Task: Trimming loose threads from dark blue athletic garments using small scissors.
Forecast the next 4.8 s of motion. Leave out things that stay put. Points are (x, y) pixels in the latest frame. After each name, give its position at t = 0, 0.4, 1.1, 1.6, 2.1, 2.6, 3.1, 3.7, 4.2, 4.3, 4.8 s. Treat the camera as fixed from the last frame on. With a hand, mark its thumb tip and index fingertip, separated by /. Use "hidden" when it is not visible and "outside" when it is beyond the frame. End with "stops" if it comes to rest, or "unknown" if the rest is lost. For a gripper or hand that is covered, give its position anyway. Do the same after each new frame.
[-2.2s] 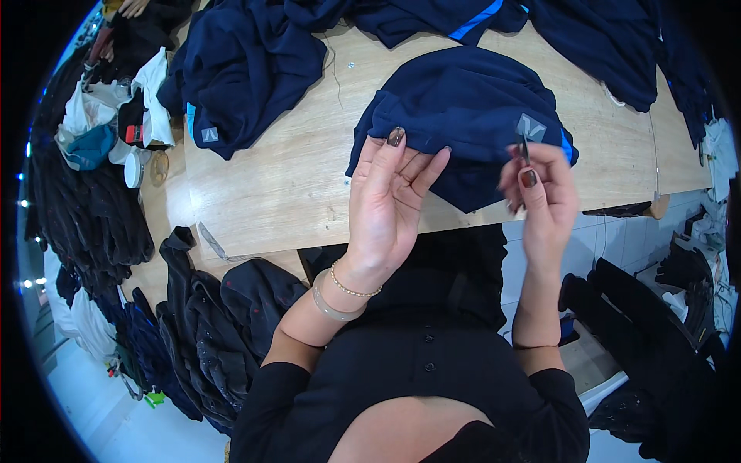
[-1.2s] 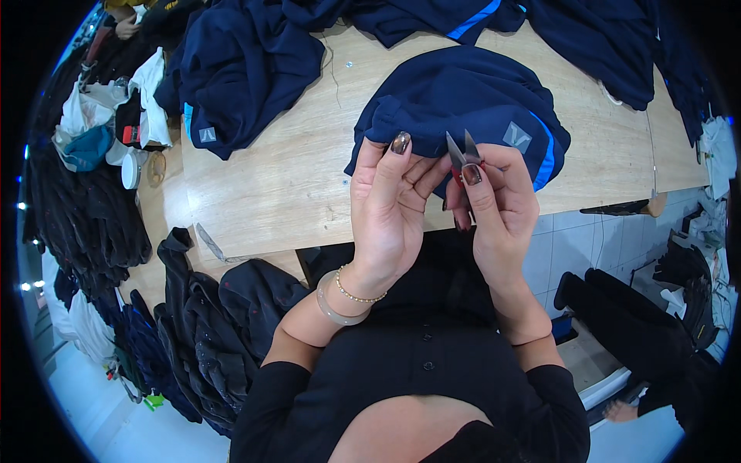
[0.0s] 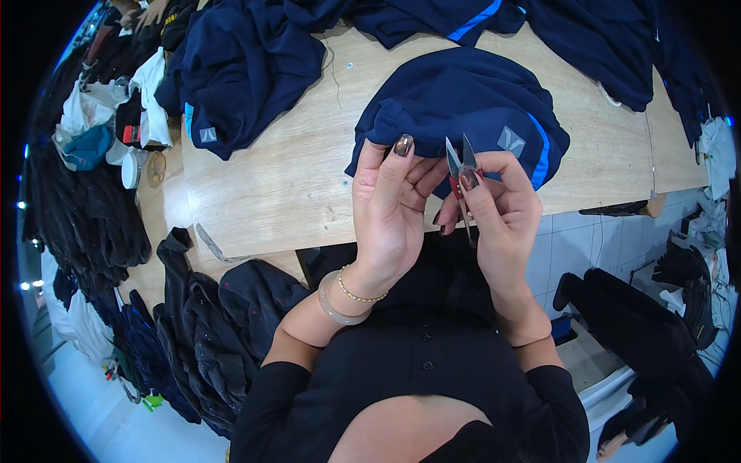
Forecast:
red-handled thread snips: (463, 176) (464, 176) (462, 176) (461, 176) (461, 176) (461, 177) (462, 176) (517, 144) (490, 145) stops

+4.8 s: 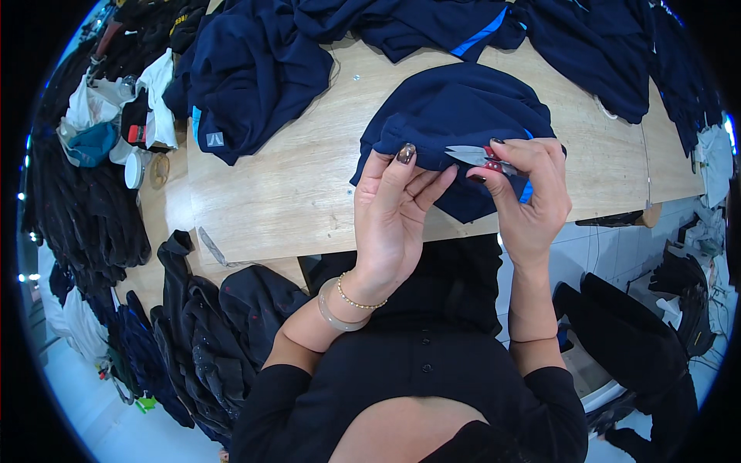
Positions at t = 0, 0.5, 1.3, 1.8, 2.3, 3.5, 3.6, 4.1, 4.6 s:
navy shorts with blue stripe: (459, 124) (458, 125) (463, 129) (479, 135) (467, 138) (466, 123) (466, 122) (448, 128) (445, 130)
red-handled thread snips: (487, 159) (491, 165) (491, 181) (570, 145) (510, 89) (490, 153) (484, 151) (483, 139) (472, 140)
left hand: (403, 154)/(415, 138) (402, 153)/(414, 141) (398, 147)/(386, 129) (442, 153)/(446, 136) (427, 156)/(444, 163) (419, 136)/(443, 146) (419, 138)/(444, 148) (419, 141)/(430, 159) (415, 145)/(429, 162)
right hand: (472, 171)/(496, 151) (475, 176)/(500, 157) (480, 187)/(478, 162) (537, 126)/(530, 129) (489, 86)/(493, 83) (475, 169)/(493, 141) (469, 165)/(488, 137) (479, 158)/(479, 129) (471, 151)/(470, 130)

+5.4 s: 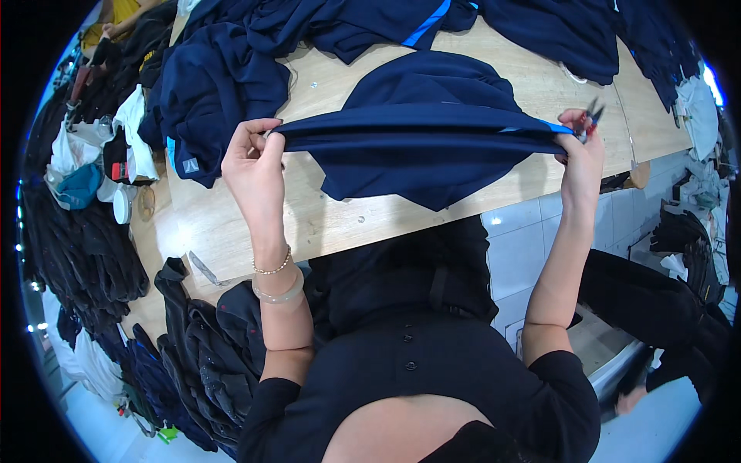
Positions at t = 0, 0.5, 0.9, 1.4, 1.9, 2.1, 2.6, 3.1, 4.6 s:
navy shorts with blue stripe: (423, 130) (377, 108) (390, 120) (335, 117) (375, 136) (378, 144) (377, 142) (367, 140) (369, 137)
red-handled thread snips: (588, 124) (557, 43) (592, 119) (651, 53) (544, 159) (527, 171) (535, 88) (513, 90) (502, 138)
left hand: (274, 135)/(277, 123) (234, 126)/(233, 109) (204, 154)/(196, 144) (59, 154)/(62, 138) (248, 232)/(236, 228) (257, 243)/(251, 252) (186, 186)/(186, 189) (205, 168)/(208, 171) (445, 143)/(442, 144)
right hand: (564, 129)/(568, 122) (530, 42)/(514, 10) (568, 115)/(571, 115) (634, 40)/(643, 62) (526, 159)/(511, 152) (508, 175)/(497, 172) (513, 82)/(508, 87) (494, 90)/(483, 94) (501, 148)/(503, 139)

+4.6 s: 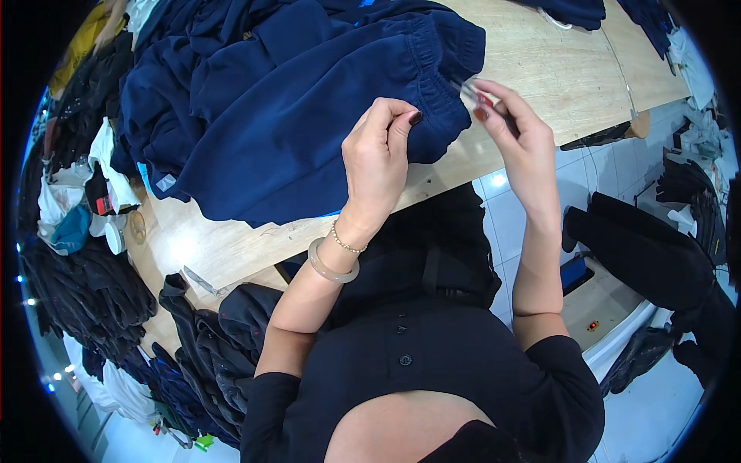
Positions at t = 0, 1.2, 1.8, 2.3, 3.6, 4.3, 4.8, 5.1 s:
navy shorts with blue stripe: (324, 122) (324, 122) (342, 119) (338, 125) (314, 130) (293, 94) (320, 107) (323, 107)
red-handled thread snips: (477, 97) (501, 97) (505, 101) (490, 105) (522, 55) (285, 139) (516, 27) (523, 36)
left hand: (411, 113)/(409, 114) (411, 128)/(409, 130) (347, 163)/(332, 139) (372, 172)/(341, 127) (179, 182)/(182, 176) (225, 128)/(232, 124) (261, 179)/(250, 178) (260, 158)/(251, 147)
right hand: (478, 110)/(479, 99) (497, 98)/(502, 90) (479, 100)/(477, 99) (479, 109)/(482, 107) (514, 58)/(511, 57) (270, 151)/(260, 136) (473, 26)/(465, 26) (488, 35)/(480, 33)

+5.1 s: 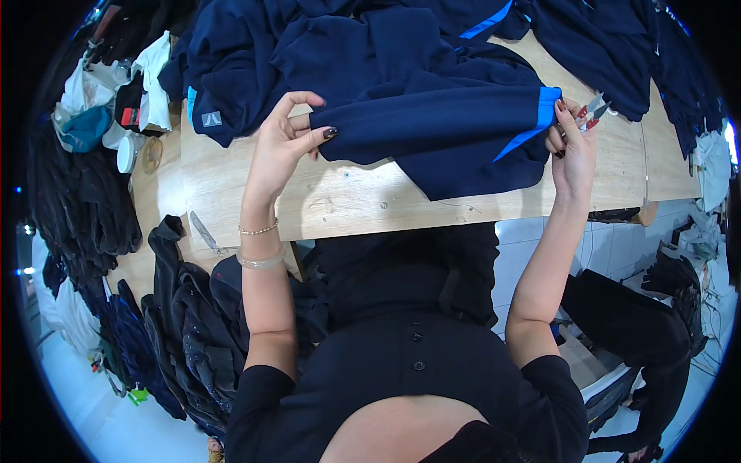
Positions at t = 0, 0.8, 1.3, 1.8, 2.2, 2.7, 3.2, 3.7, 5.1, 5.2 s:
navy shorts with blue stripe: (423, 110) (422, 110) (421, 107) (416, 102) (414, 99) (417, 94) stops
red-handled thread snips: (587, 116) (549, 148) (529, 150) (548, 185) (566, 179) (519, 141) (468, 153) (463, 152) stops
left hand: (333, 131)/(327, 117) (305, 141)/(314, 134) (342, 168)/(355, 151) (388, 144)/(408, 146) (324, 132)/(342, 126) (360, 133)/(381, 124) (369, 133)/(395, 123) stops
right hand: (561, 106)/(555, 102) (532, 141)/(532, 129) (509, 153)/(518, 132) (521, 163)/(523, 158) (549, 164)/(550, 159) (503, 147)/(514, 126) (454, 160)/(471, 142) (450, 159)/(468, 143) stops

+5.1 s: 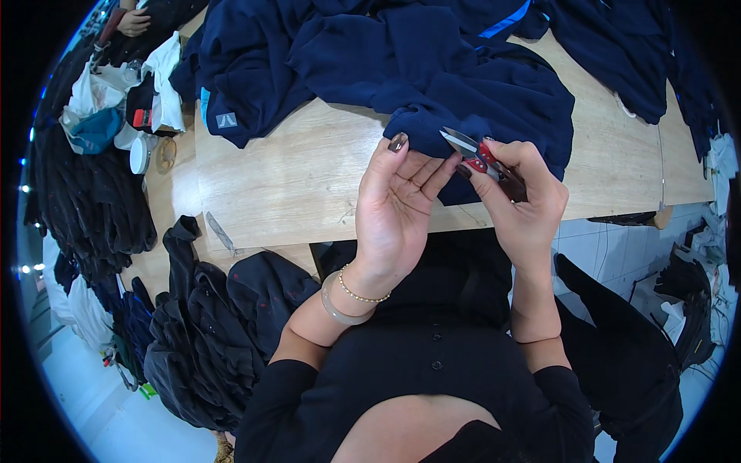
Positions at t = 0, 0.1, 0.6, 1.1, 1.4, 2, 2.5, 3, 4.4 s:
red-handled thread snips: (480, 157) (482, 155) (514, 138) (519, 144) (511, 127) (544, 135) (508, 120) (517, 102) (488, 124)
left hand: (392, 141)/(418, 129) (392, 141)/(418, 131) (397, 141)/(418, 135) (404, 138)/(423, 135) (399, 137)/(418, 135) (404, 140)/(424, 118) (421, 135)/(424, 99) (443, 146)/(442, 104) (432, 128)/(416, 92)
right hand: (470, 168)/(487, 151) (470, 166)/(490, 147) (479, 130)/(481, 114) (476, 138)/(478, 118) (501, 142)/(509, 112) (488, 146)/(512, 104) (484, 121)/(474, 124) (490, 98)/(482, 95) (488, 128)/(497, 109)

